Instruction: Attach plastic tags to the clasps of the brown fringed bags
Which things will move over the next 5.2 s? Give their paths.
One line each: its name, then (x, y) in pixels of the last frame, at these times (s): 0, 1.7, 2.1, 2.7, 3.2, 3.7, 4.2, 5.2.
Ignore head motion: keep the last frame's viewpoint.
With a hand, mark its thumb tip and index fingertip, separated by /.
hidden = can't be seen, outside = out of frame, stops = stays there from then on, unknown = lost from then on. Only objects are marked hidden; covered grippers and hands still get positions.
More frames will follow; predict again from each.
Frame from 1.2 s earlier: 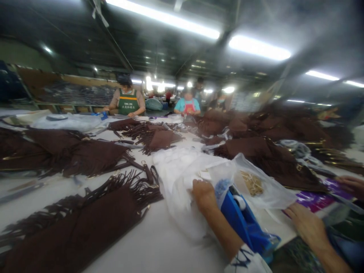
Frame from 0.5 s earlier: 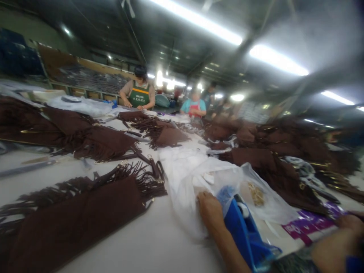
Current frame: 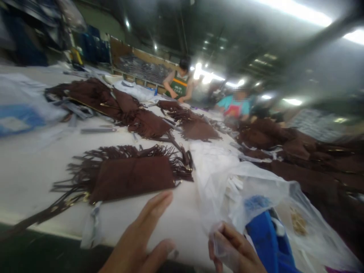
brown fringed bag with wrist strap: (134, 177) (134, 177) (134, 181) (129, 182) (128, 181) (128, 179) (130, 179) (135, 186)
clear plastic sleeve: (225, 246) outside outside outside outside outside outside outside
left hand: (167, 241)/(167, 201) outside outside outside outside outside outside outside

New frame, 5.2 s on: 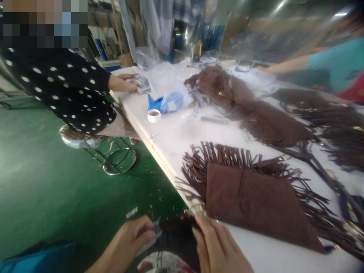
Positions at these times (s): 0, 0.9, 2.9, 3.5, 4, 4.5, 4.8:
brown fringed bag with wrist strap: (255, 203) (257, 204) (288, 188) stops
clear plastic sleeve: (150, 237) (190, 227) hidden hidden hidden hidden hidden
left hand: (154, 231)/(149, 240) (202, 206)/(198, 214) unknown

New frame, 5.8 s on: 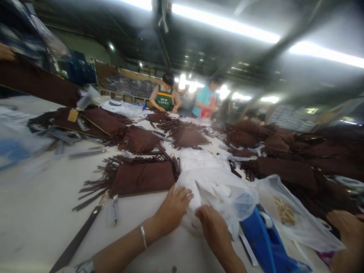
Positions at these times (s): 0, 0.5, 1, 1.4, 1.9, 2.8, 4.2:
brown fringed bag with wrist strap: (143, 178) (143, 178) (143, 178) (143, 178) (145, 179) (136, 181) (144, 179)
clear plastic sleeve: hidden (170, 257) outside outside outside outside outside
large white translucent plastic bag: (210, 186) (187, 177) stops
left hand: (186, 208)/(195, 199) outside/(144, 272) outside outside outside outside outside
right hand: (199, 213)/(197, 219) (187, 222)/(189, 225) outside (73, 265)/(68, 262) (81, 252)/(61, 256) outside (64, 272)/outside

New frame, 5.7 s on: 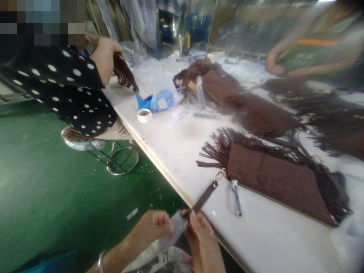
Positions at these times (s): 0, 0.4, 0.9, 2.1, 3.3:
brown fringed bag with wrist strap: (274, 178) (275, 177) (262, 189) (263, 190) (263, 198)
clear plastic sleeve: (166, 240) (181, 226) (156, 230) (173, 236) (196, 246)
left hand: (177, 228)/(170, 232) (187, 223)/(186, 225) (160, 222)/(157, 233) (183, 226)/(179, 234) (212, 214)/(208, 226)

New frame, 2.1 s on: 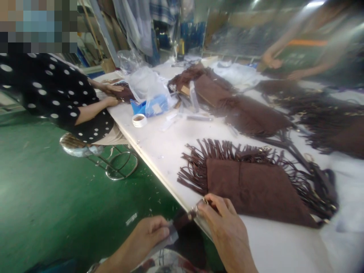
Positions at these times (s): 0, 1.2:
clear plastic sleeve: (164, 239) (185, 247)
left hand: (173, 228)/(171, 237) (201, 215)/(198, 227)
right hand: (204, 211)/(198, 207) (204, 228)/(201, 209)

